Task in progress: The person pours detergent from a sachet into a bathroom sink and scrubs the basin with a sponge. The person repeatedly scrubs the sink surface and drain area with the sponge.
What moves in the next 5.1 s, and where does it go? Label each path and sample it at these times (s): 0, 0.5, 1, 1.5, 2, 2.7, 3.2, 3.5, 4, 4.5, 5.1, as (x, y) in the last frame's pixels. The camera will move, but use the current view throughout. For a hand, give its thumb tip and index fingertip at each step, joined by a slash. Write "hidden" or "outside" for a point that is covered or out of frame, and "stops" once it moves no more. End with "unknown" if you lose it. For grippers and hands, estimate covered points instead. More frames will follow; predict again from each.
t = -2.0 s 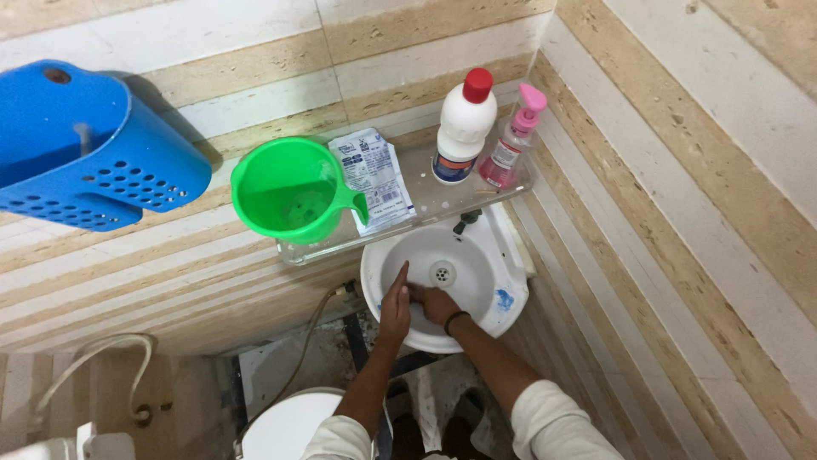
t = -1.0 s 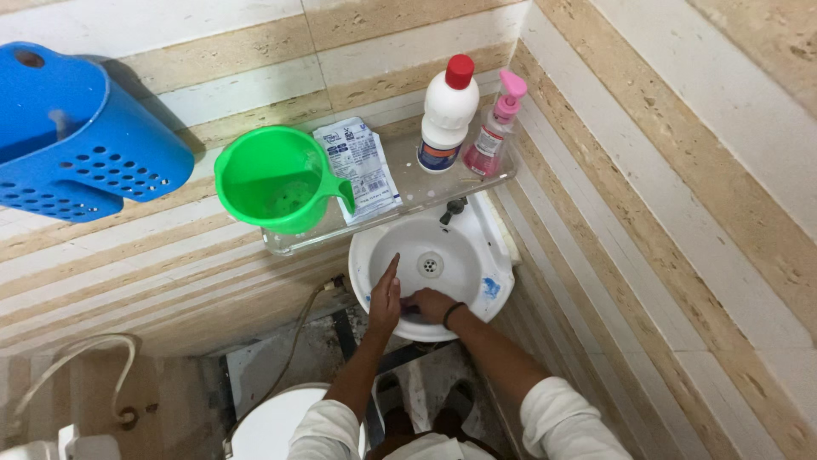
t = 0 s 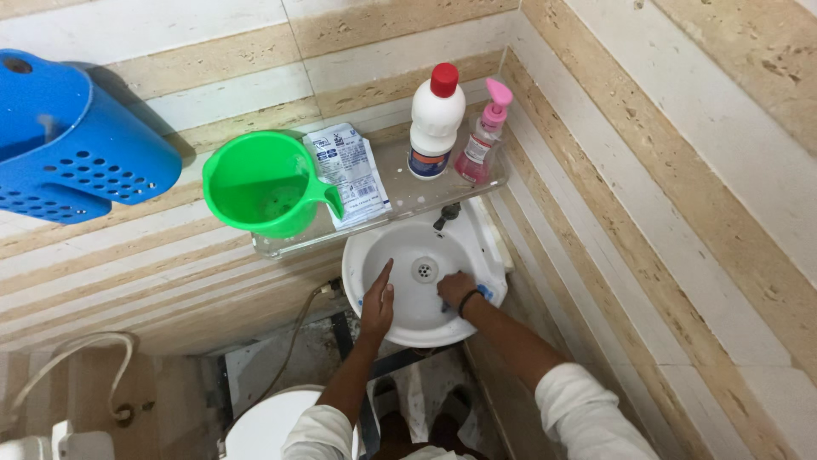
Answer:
purple scrub sponge: (446, 304) (406, 313) (410, 300) (426, 300) (418, 305) (413, 308) (415, 303) (418, 296) (404, 313) (385, 289) (368, 272)
left hand: (390, 282)/(390, 260) (395, 285)/(394, 261) (389, 284)/(390, 261) (388, 285)/(390, 262) (389, 283)/(390, 261) (390, 285)/(391, 263) (390, 284)/(390, 263) (389, 286)/(389, 263) (385, 283)/(389, 262) (352, 275)/(361, 254) (331, 278)/(341, 258)
right hand: (440, 294)/(444, 293) (412, 318)/(410, 313) (418, 303)/(418, 301) (439, 307)/(437, 298) (425, 320)/(428, 299) (416, 326)/(421, 306) (405, 316)/(416, 307) (413, 308)/(418, 297) (405, 323)/(399, 312) (389, 296)/(382, 276) (366, 305)/(353, 285)

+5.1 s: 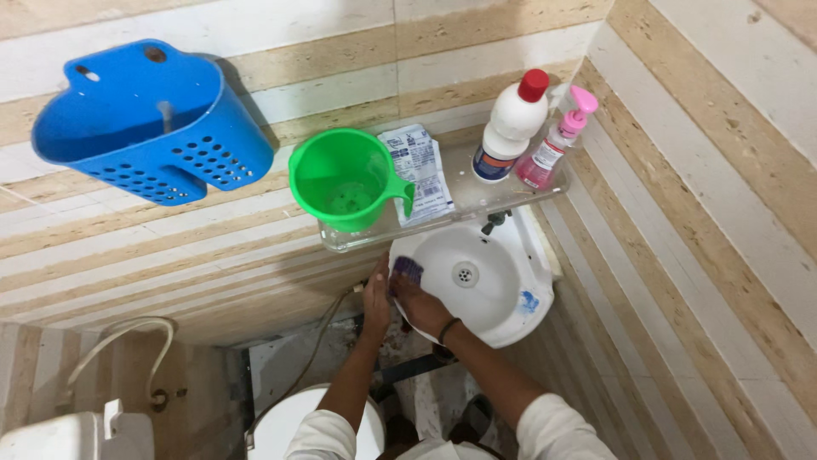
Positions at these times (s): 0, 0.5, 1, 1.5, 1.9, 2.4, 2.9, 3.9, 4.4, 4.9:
purple scrub sponge: (407, 271) (409, 262) (414, 249) (413, 253) (403, 290) (412, 250) (402, 259) (404, 296) (424, 320) (473, 336)
left hand: (377, 273)/(384, 254) (367, 271)/(374, 253) (368, 266)/(374, 250) (367, 264)/(374, 251) (368, 263)/(374, 249) (364, 264)/(370, 249) (364, 262)/(370, 247) (386, 285)/(392, 266) (412, 303)/(421, 284) (435, 323)/(437, 302)
right hand: (404, 303)/(392, 283) (407, 295)/(394, 277) (400, 277)/(390, 258) (403, 280)/(392, 264) (400, 308)/(401, 277) (417, 240)/(415, 233) (401, 281)/(389, 263) (408, 322)/(396, 296) (434, 340)/(425, 313) (473, 355)/(462, 329)

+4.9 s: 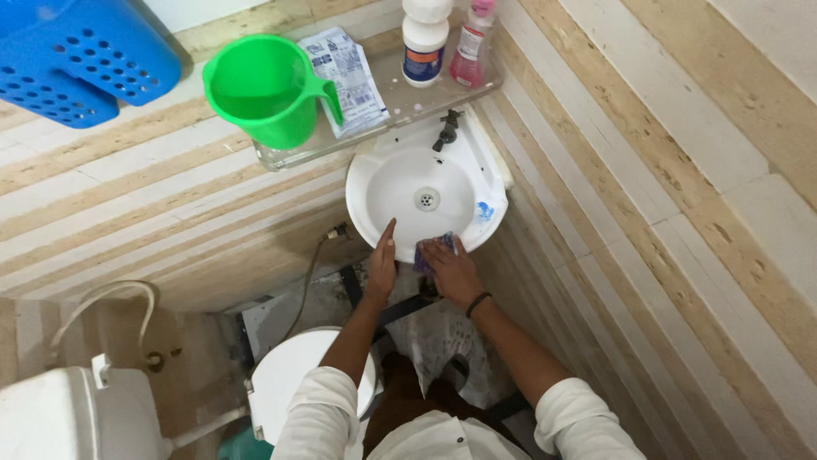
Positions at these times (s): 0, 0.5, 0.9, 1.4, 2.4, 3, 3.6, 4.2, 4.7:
purple scrub sponge: (433, 252) (418, 252) (437, 235) (476, 209) (473, 225) (488, 203) (472, 223) (464, 237) (479, 213)
left hand: (391, 238)/(394, 222) (392, 235)/(398, 218) (391, 233)/(396, 215) (401, 226)/(405, 209) stops
right hand: (435, 270)/(421, 246) (419, 270)/(408, 250) (453, 242)/(445, 227) (478, 226)/(470, 206) (468, 250)/(474, 226) (481, 222)/(489, 200) (467, 241)/(470, 224) (458, 261)/(465, 234) (476, 236)/(478, 212)

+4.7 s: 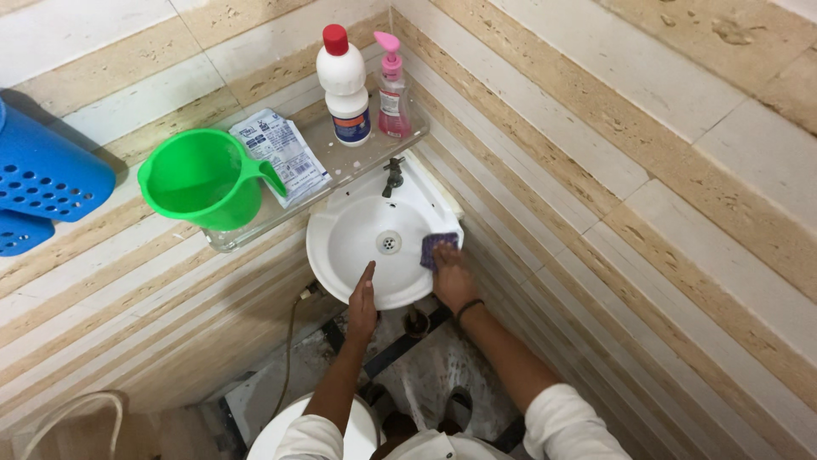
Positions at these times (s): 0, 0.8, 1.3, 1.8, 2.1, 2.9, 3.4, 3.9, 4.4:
purple scrub sponge: (438, 248) (406, 283) (417, 268) (402, 290) (415, 280) (398, 292) (409, 286) (426, 256) (393, 295)
right hand: (440, 270)/(437, 247) (411, 291)/(406, 282) (422, 280)/(419, 269) (404, 313)/(397, 288) (419, 297)/(410, 279) (402, 315)/(396, 288) (413, 306)/(408, 280) (428, 278)/(424, 260) (398, 313)/(388, 290)

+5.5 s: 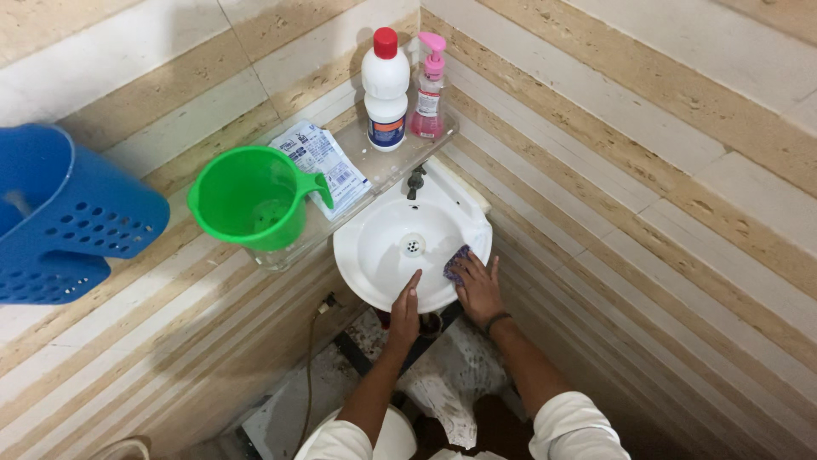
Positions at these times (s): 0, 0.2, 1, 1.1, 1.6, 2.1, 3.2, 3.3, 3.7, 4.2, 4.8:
purple scrub sponge: (457, 264) (457, 264) (454, 275) (451, 281) (445, 285) (416, 290) (417, 284) (417, 284) (417, 285) (418, 286) (429, 274)
left hand: (413, 288)/(418, 271) (413, 288)/(420, 272) (411, 284)/(412, 268) (411, 284)/(411, 268) (412, 285)/(412, 270) (375, 280)/(379, 263) (375, 280)/(382, 264) (374, 280)/(382, 264) (377, 281)/(383, 265) (377, 279)/(379, 263) (383, 277)/(386, 262)
right hand: (459, 288)/(452, 270) (459, 287)/(452, 269) (459, 293)/(451, 273) (458, 297)/(447, 277) (452, 294)/(447, 281) (418, 296)/(423, 295) (416, 289)/(423, 290) (416, 290)/(423, 291) (416, 289)/(422, 291) (418, 292)/(423, 290) (428, 291)/(437, 286)

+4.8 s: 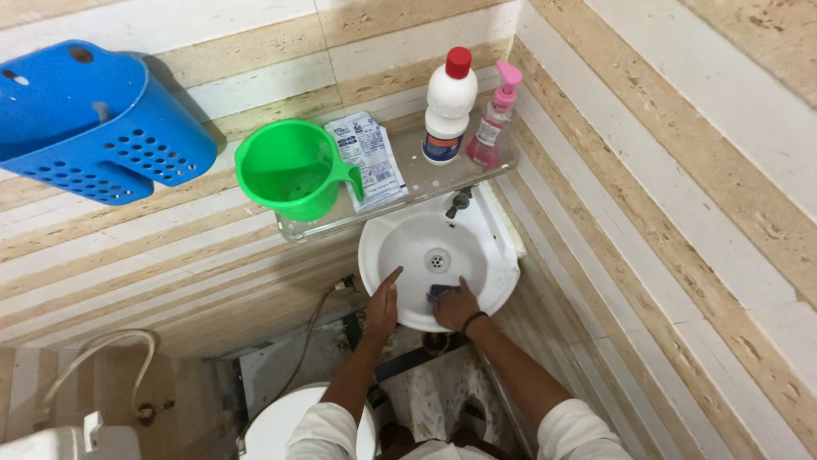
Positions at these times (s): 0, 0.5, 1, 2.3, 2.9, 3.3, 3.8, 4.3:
purple scrub sponge: (442, 293) (460, 285) (430, 303) (456, 288) (421, 277) (412, 262) (434, 290) (418, 265)
left hand: (392, 282)/(401, 268) (393, 284)/(402, 271) (393, 283)/(401, 269) (391, 281)/(399, 268) (379, 260)/(388, 247) stops
right hand: (435, 309)/(446, 307) (459, 297)/(470, 299) (431, 312)/(434, 305) (450, 302)/(453, 293) (416, 300)/(425, 276) (409, 279)/(413, 254) (440, 301)/(442, 293) (427, 285)/(416, 259)

